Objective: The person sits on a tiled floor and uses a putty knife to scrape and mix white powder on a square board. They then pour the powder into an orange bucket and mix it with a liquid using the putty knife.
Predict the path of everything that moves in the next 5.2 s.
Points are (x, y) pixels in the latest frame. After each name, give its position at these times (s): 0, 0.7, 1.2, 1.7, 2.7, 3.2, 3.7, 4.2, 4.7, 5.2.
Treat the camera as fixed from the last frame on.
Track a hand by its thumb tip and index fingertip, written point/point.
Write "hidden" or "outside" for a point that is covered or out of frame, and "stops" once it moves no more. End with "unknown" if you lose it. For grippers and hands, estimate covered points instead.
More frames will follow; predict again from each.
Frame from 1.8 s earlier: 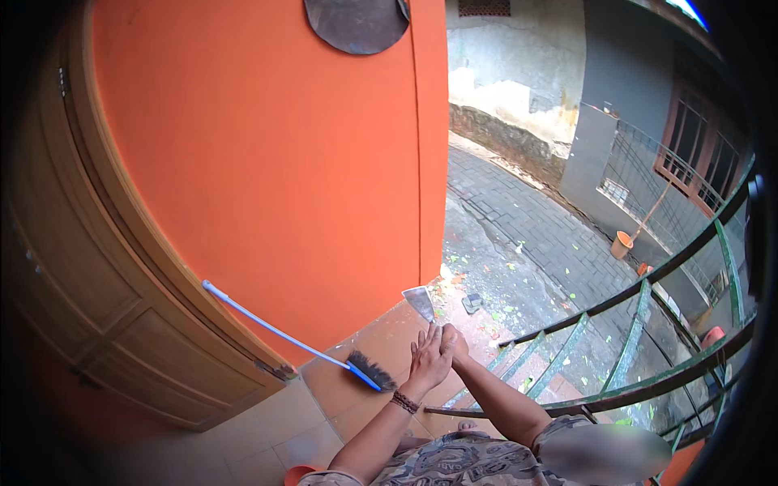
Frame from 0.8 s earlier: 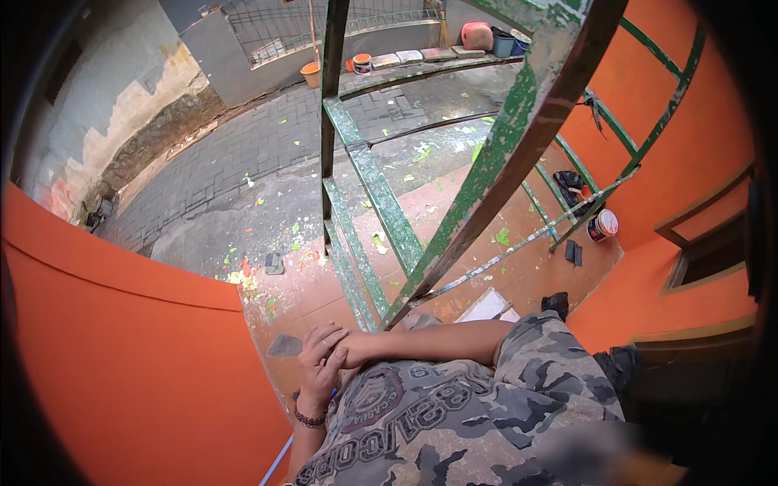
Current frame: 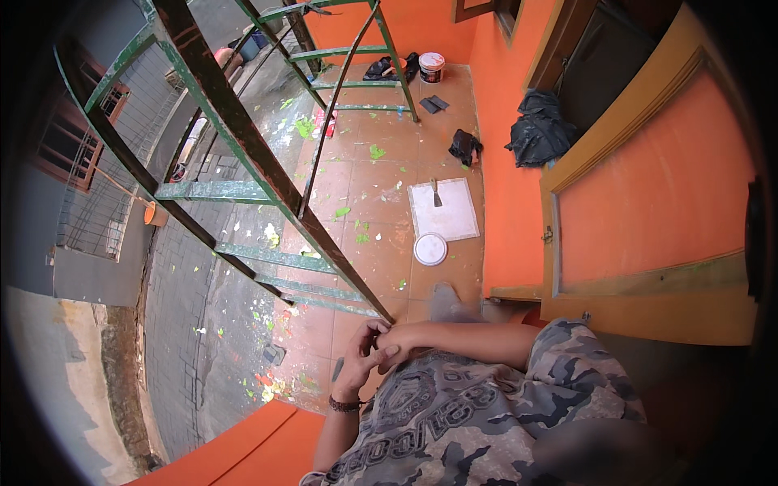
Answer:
wide putty knife: (338, 368) (382, 294) (464, 264) (474, 232) (477, 225) (462, 214) (477, 217) (475, 191) (460, 169) (440, 170)
narrow putty knife: (436, 194) (436, 194) (436, 194) (436, 194) (427, 193) (407, 191) (416, 182) (403, 172) (379, 145) (345, 149)
square white board: (442, 210) (442, 210) (442, 210) (442, 210) (432, 210) (416, 207) (424, 198) (416, 183) (395, 162) (360, 171)
round white bucket lid: (430, 249) (430, 249) (430, 249) (431, 246) (422, 237) (409, 234) (418, 229) (414, 224) (393, 199) (365, 201)
left hand: (391, 351)/(387, 331) (424, 272)/(424, 265) (409, 263)/(406, 266) (423, 250)/(407, 248) (411, 232)/(408, 237) (397, 230)/(394, 236) (405, 228)/(397, 227) (398, 226)/(393, 223) (374, 205)/(369, 201) (347, 209)/(341, 209)
right hand: (384, 372)/(391, 363) (418, 304)/(421, 301) (458, 280)/(462, 281) (469, 245)/(476, 243) (470, 235)/(476, 236) (454, 224)/(457, 226) (469, 219)/(472, 221) (467, 203)/(469, 205) (455, 179)/(459, 181) (444, 179)/(449, 177)

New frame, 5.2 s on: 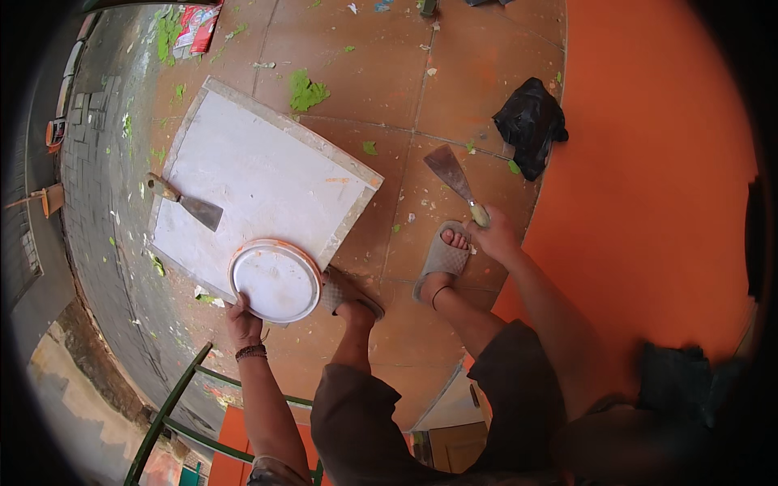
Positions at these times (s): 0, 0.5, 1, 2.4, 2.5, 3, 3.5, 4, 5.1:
wide putty knife: (462, 190) (335, 154) (293, 116) (395, 104) (393, 106) (362, 124) (283, 175) (307, 156) (270, 185)
narrow putty knife: (185, 202) (175, 203) (370, 139) stops
square white board: (258, 188) (215, 184) (222, 180) (230, 175) (236, 169) (184, 213) (165, 244) (184, 231) (210, 182)
round white bucket lid: (276, 281) (253, 213) (282, 170) (366, 116) stops
left hand: (243, 295)/(233, 276) (235, 231)/(229, 227) (273, 202)/(291, 210) (243, 201)/(215, 215) (241, 211)/(213, 224) (196, 241)/(189, 235) (188, 257)/(186, 266) (197, 258)/(192, 254) unknown
right hand: (467, 225)/(478, 215) (357, 172)/(362, 157) (305, 140)/(319, 122) (397, 142)/(406, 131) (399, 139)/(410, 128) (330, 152)/(342, 151) (279, 219)/(285, 209) (310, 193)/(322, 181) (282, 201)/(279, 185)

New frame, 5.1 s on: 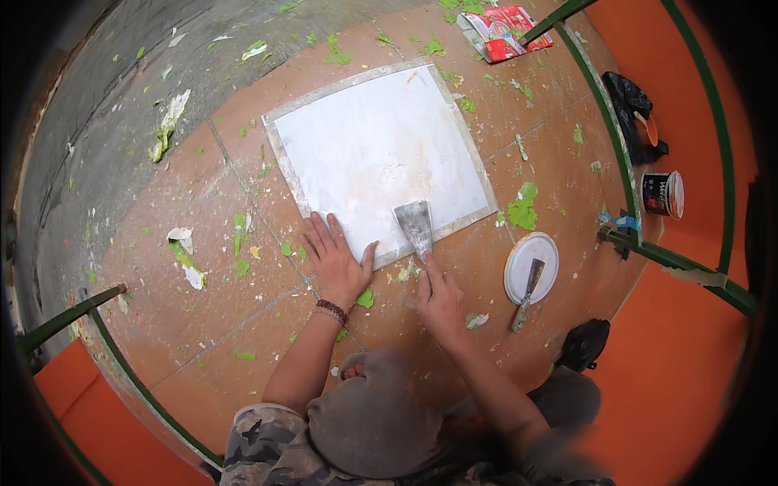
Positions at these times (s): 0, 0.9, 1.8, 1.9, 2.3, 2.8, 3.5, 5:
wide putty knife: (421, 239) (402, 263) (367, 191) (368, 188) (366, 199) (401, 216) (438, 150) (386, 156)
right hand: (423, 270)/(427, 249) (407, 302)/(409, 278) (370, 238)/(376, 211) (370, 227)/(378, 200) (370, 243)/(378, 215) (398, 244)/(405, 222) (451, 193)/(452, 174) (393, 202)/(397, 179)

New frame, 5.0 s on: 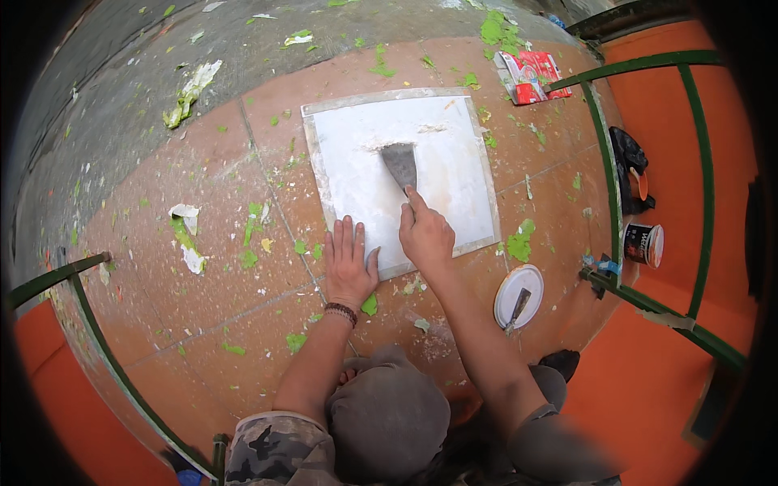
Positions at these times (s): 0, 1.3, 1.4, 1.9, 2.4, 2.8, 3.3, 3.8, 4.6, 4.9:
wide putty knife: (404, 175) (370, 227) (377, 255) (404, 227) (433, 246) (437, 261) (439, 214) (454, 166) (421, 205) (406, 170)
left hand: (372, 252)/(357, 225) (354, 254)/(349, 231) (353, 255)/(347, 231) (361, 249)/(351, 226) unknown
right hand: (404, 219)/(409, 198) (380, 262)/(381, 238) (383, 282)/(383, 259) (403, 274)/(409, 253) (419, 281)/(431, 265) (427, 283)/(439, 268) (424, 252)/(435, 236) (446, 206)/(453, 191) (422, 232)/(426, 215) (410, 213)/(415, 195)

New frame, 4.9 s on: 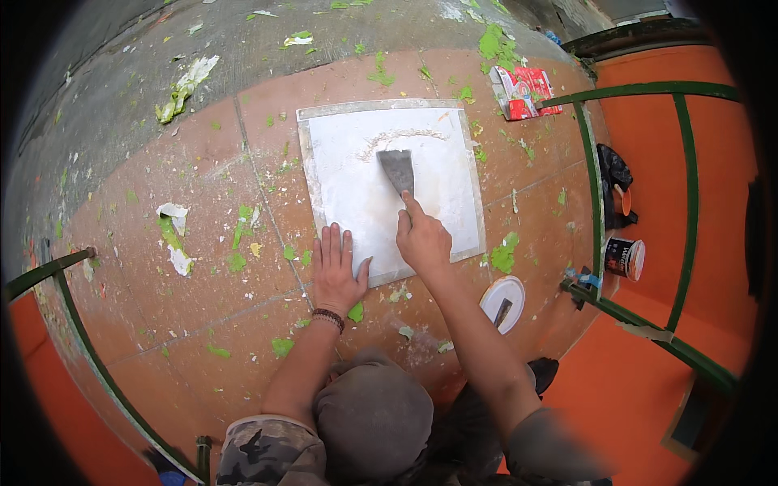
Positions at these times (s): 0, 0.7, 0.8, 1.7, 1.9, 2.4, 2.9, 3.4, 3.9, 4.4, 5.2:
wide putty knife: (400, 180) (376, 185) (371, 204) (416, 230) (434, 296) (436, 306) (440, 298) (454, 293) (450, 236) (390, 226) (453, 306)
square white board: (393, 190) (393, 190) (393, 190) (393, 190) (393, 190) (391, 179) outside (314, 7) (392, 245) (425, 291) (392, 277)
left hand: (365, 261)/(346, 233) (352, 256)/(347, 235) (350, 257)/(345, 236) (344, 251)/(328, 233) (352, 249)/(317, 231) (342, 222)/(327, 197) (219, 56)/(236, 16) (214, 113)/(220, 86) (312, 311)/(284, 279) (330, 333)/(303, 302) (303, 290)/(286, 267)
right hand: (402, 223)/(407, 205) (378, 234)/(382, 211) (377, 246)/(381, 223) (410, 262)/(423, 241) (426, 320)/(439, 306) (428, 328)/(437, 316) (430, 320)/(440, 308) (449, 318)/(462, 303) (397, 283)/(398, 262) (368, 295)/(380, 275) (437, 339)/(450, 332)

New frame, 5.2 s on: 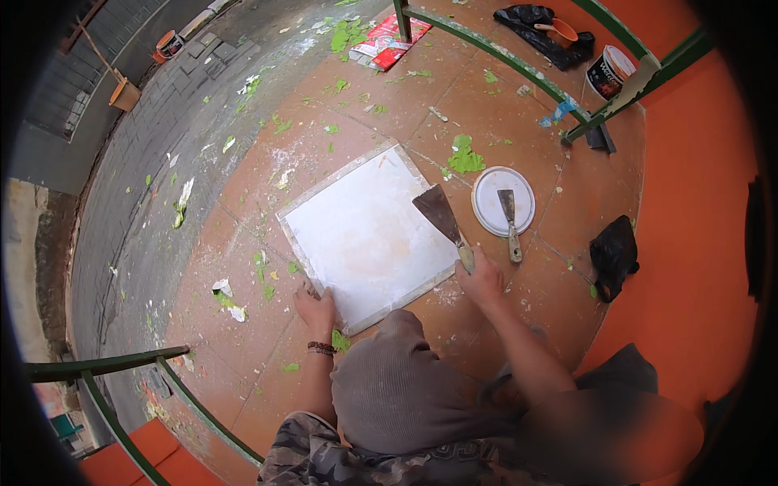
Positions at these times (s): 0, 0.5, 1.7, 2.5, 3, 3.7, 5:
wide putty knife: (449, 227) (362, 243) (407, 234) (463, 182) (463, 165) (431, 166) (393, 259)
square white board: (373, 237) (362, 234) (362, 234) (276, 223) (248, 230) (350, 232) (343, 230)
left hand: (328, 289)/(308, 280) (371, 279)/(317, 258) (368, 279)/(314, 259) (234, 251)/(217, 245) (245, 267)/(254, 232) (303, 265)/(287, 259) (345, 210)/(341, 225)
right hand: (455, 264)/(469, 252) (378, 270)/(376, 250) (409, 254)/(416, 236) (450, 213)/(463, 209) (449, 195)/(460, 190) (457, 202)/(453, 203) (432, 289)/(431, 270)

